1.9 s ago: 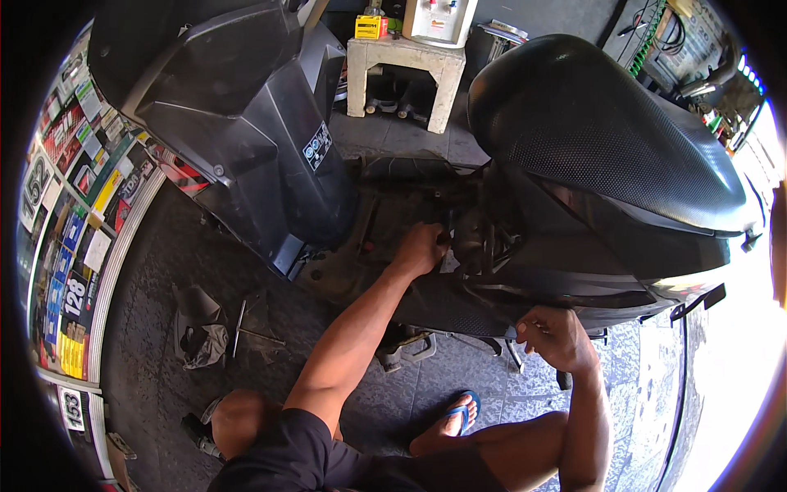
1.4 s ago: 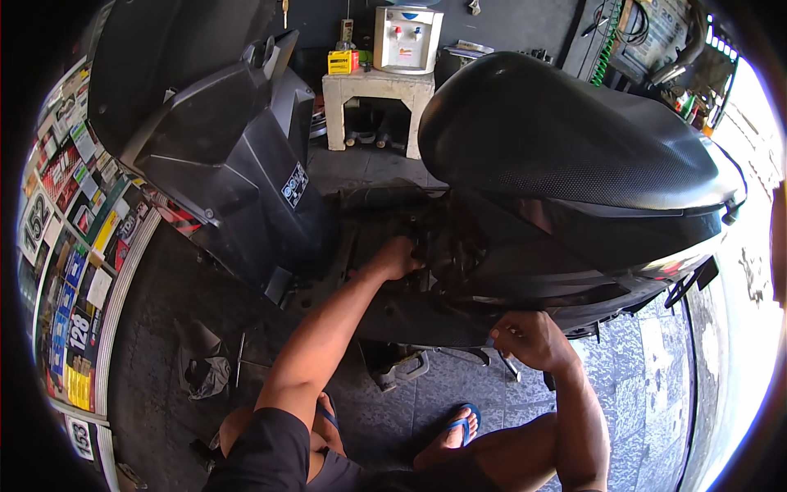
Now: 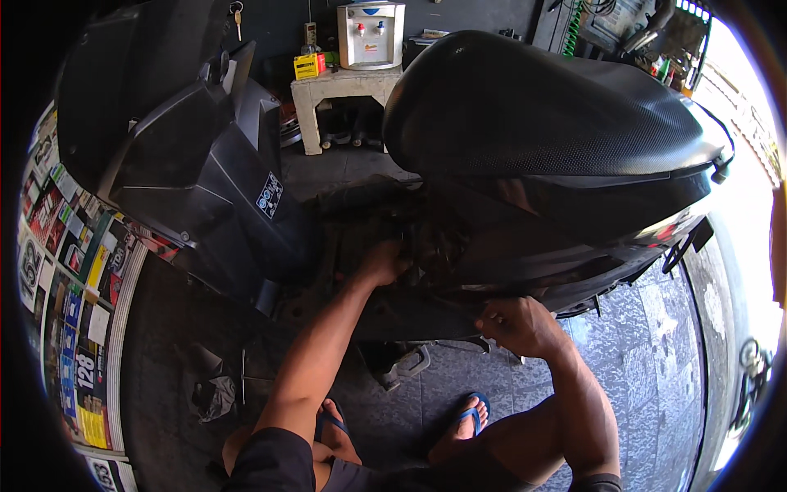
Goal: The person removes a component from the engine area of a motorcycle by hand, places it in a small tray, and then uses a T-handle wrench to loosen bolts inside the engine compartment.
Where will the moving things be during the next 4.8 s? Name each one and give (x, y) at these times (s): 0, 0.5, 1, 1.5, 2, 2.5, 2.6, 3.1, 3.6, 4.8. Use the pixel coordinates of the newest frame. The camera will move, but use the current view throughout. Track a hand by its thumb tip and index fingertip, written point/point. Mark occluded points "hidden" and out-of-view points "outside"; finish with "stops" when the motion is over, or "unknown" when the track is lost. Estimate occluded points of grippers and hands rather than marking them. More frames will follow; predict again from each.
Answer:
metal T-handle wrench: (247, 378) (247, 378) (247, 378) (247, 378) (247, 378) (247, 378) (247, 378) (247, 378) (249, 367) (343, 246)
left hand: (409, 263)/(406, 257) (408, 261)/(405, 251) (412, 257)/(411, 243) (407, 259)/(407, 246) (407, 258)/(410, 239) (414, 260)/(415, 243) (412, 255)/(415, 239) (299, 339)/(293, 345) (255, 379)/(253, 381) (333, 221)/(343, 242)
right hand: (482, 322)/(488, 322) (469, 350)/(476, 345) (468, 360)/(475, 353) (466, 359)/(474, 354) unknown

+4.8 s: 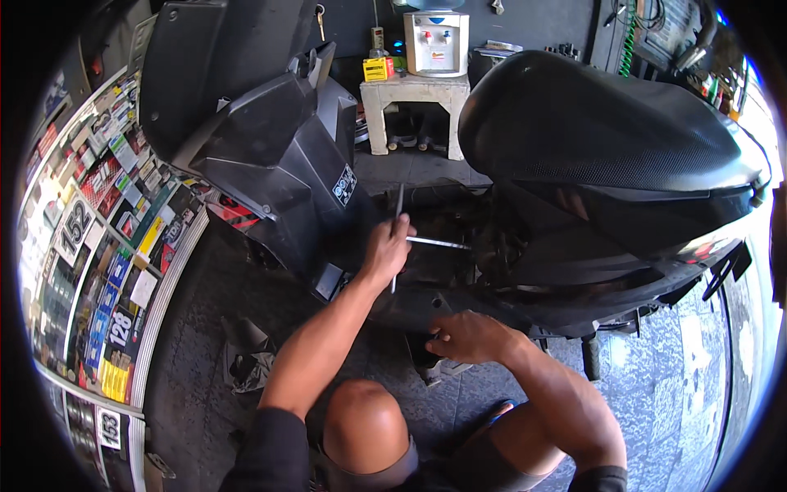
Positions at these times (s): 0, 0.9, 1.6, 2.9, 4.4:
metal T-handle wrench: (412, 240) (421, 225) (441, 224) (438, 227) (430, 227)
left hand: (405, 215)/(411, 236) (419, 201)/(415, 218) (400, 208)/(415, 205) (441, 201)/(450, 201) (442, 200)/(451, 200)
right hand: (434, 346)/(438, 332) (466, 358)/(468, 339) (544, 352)/(544, 333) (590, 340)/(601, 338) (596, 338)/(604, 341)

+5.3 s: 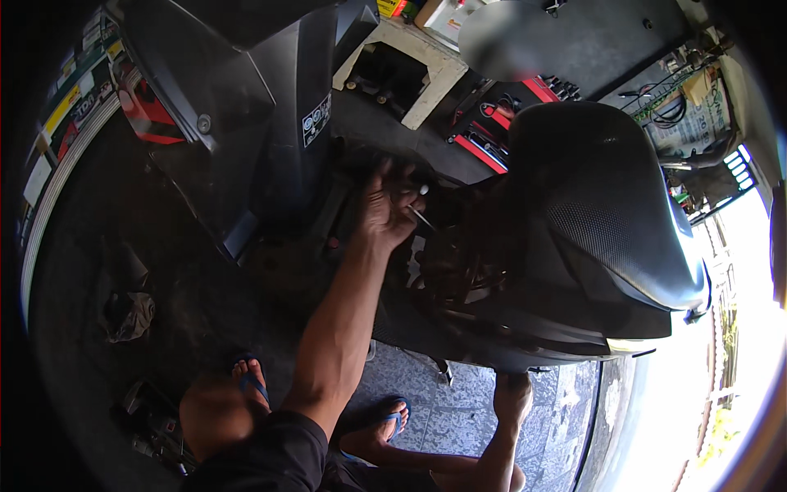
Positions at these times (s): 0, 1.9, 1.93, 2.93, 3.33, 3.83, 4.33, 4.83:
metal T-handle wrench: (411, 208) (377, 181) (374, 176) (378, 195) (379, 196) (371, 197) (344, 207) (348, 214)
left hand: (386, 162)/(403, 167) (385, 163)/(377, 159) (387, 159)/(381, 149) (377, 200)/(366, 192) (383, 202)/(369, 206) (369, 185)/(365, 191) (338, 178)/(336, 208) (343, 183)/(337, 211)
right hand: (502, 369)/(511, 374) (417, 180)/(415, 178) (408, 161)/(408, 158) (386, 144)/(384, 151) (391, 143)/(389, 148) (379, 151)/(380, 161) (345, 179)/(342, 198) (347, 188)/(348, 208)

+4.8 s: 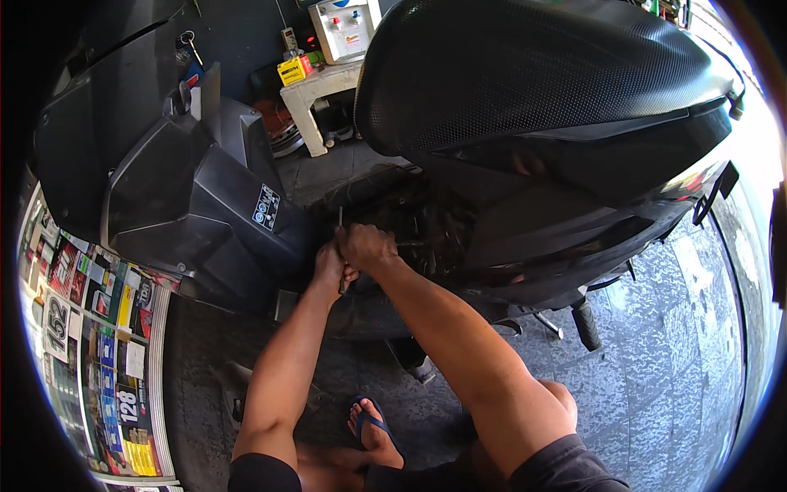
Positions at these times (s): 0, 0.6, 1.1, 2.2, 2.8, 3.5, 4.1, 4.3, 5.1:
metal T-handle wrench: (357, 247) (363, 230) (383, 224) (376, 219) (386, 219) stops
left hand: (339, 228)/(347, 250) (358, 219)/(352, 221) (373, 222)/(387, 215) (381, 217)/(389, 208) (383, 213)/(398, 204) (393, 208)/(406, 197) (386, 209)/(408, 201) stops
right hand: (339, 231)/(357, 243) (378, 248)/(379, 245) (385, 222)/(381, 215) (393, 225)/(386, 219) (397, 222)/(392, 219) (405, 216)/(402, 212) (404, 221)/(400, 214) (399, 222)/(397, 218) (404, 223)/(404, 219)

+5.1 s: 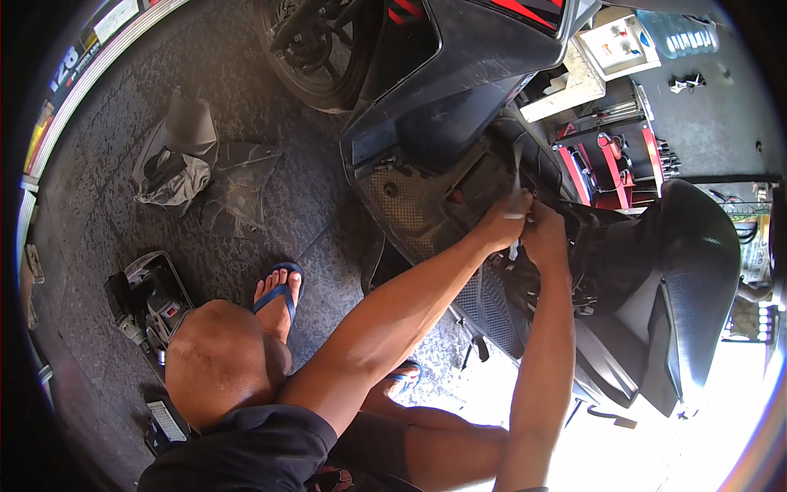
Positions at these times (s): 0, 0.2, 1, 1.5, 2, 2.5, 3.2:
metal T-handle wrench: (519, 187) (516, 184) (496, 197) (496, 197) (490, 192) (490, 192) (476, 187)
left hand: (533, 193)/(535, 195) (532, 195)/(533, 194) (512, 180)/(512, 186) (518, 187)/(484, 176) (504, 172)/(482, 169) (510, 170)/(480, 168) (485, 158)/(468, 169)
right hand: (524, 211)/(523, 205) (529, 211)/(528, 206) (510, 220)/(512, 211) (518, 238)/(527, 219) (535, 393)/(538, 385) stops

